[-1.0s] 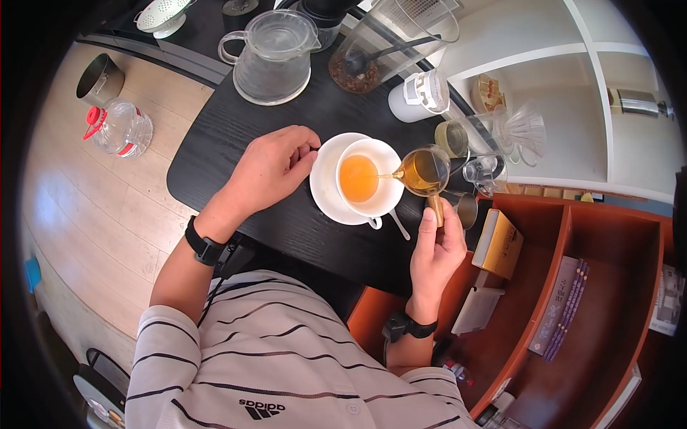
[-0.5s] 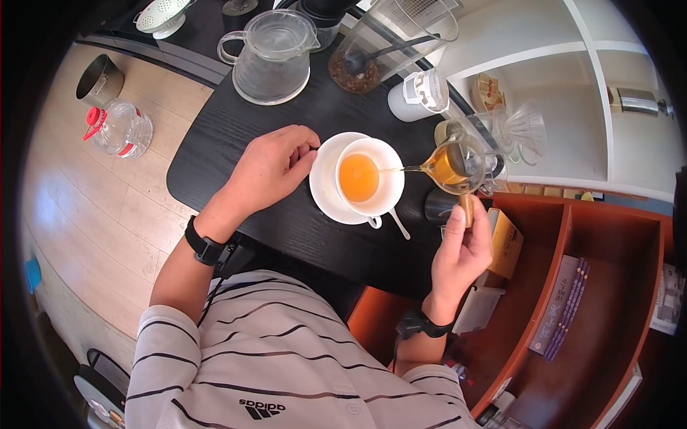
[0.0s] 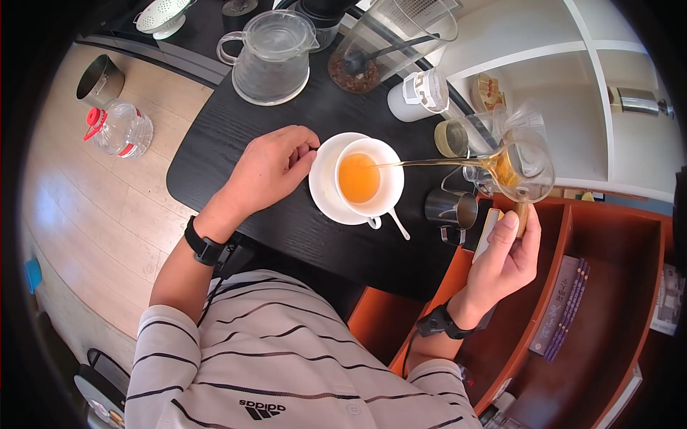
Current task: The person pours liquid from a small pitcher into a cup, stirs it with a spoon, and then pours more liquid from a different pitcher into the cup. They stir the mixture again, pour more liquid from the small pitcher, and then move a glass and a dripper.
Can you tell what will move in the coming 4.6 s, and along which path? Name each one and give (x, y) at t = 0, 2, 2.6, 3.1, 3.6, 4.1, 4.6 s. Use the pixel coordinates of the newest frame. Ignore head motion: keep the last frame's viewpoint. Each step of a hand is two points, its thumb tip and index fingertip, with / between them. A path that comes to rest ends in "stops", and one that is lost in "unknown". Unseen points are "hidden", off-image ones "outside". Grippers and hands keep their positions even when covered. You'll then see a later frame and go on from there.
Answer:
small glass pitcher with wooden handle: (523, 173) (467, 168) (439, 167) (421, 160) stops
right hand: (505, 212)/(517, 199) (456, 209)/(469, 192) (435, 204)/(443, 188) (424, 184)/(414, 183) (422, 203)/(425, 204) (408, 221)/(418, 218) (406, 225)/(417, 224)

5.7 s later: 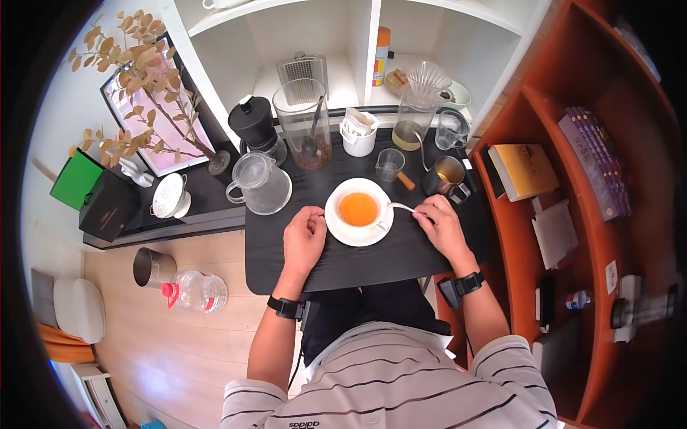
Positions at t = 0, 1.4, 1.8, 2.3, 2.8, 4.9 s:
white ceramic spoon: (404, 207) (393, 201) (383, 202) (382, 205) (382, 205) (365, 187)
right hand: (416, 215)/(419, 210) (408, 205)/(406, 197) (388, 198)/(390, 193) (411, 187)/(418, 182) (405, 188)/(410, 180) (379, 176)/(380, 176)

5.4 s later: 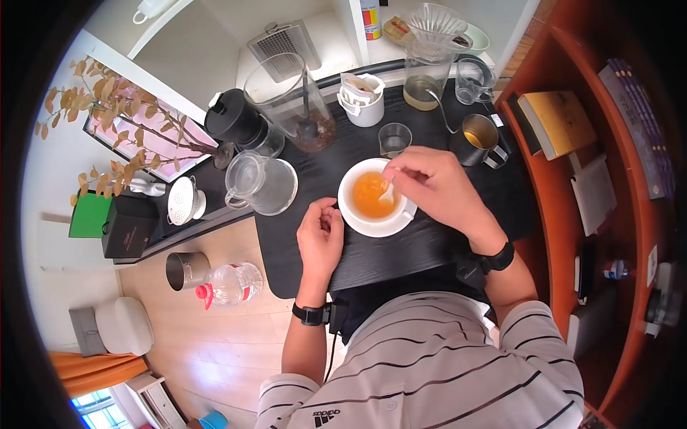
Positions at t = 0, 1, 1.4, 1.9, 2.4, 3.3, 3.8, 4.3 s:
white ceramic spoon: (389, 192) (387, 192) (367, 184) (387, 188) (379, 178) (370, 178) (388, 190) (372, 177)
right hand: (391, 175)/(389, 174) (383, 176)/(383, 173) (377, 177)/(378, 175) (384, 174)/(386, 172) (388, 166)/(386, 161) (385, 172)/(384, 164) (393, 177)/(393, 173) (389, 171)/(391, 165)

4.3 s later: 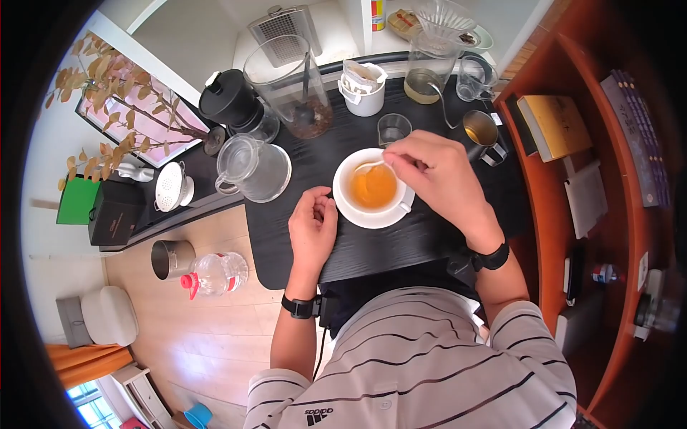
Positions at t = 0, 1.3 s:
white ceramic spoon: (371, 166) (392, 167)
right hand: (392, 160)/(393, 154) (417, 162)/(413, 156)

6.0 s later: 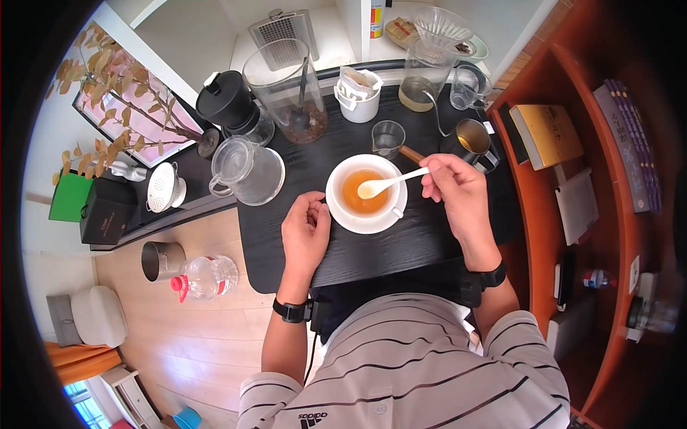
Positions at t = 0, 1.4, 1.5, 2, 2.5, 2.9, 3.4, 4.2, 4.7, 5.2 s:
white ceramic spoon: (391, 181) (426, 192) (425, 192) (422, 196) stops
right hand: (431, 162)/(419, 161) (460, 198)/(453, 191) (458, 199)/(452, 191) (447, 208)/(446, 197) (444, 210)/(444, 200) (444, 209)/(442, 197) (443, 210)/(442, 195) (443, 208)/(445, 196) (444, 208)/(445, 196) (439, 207)/(440, 192)

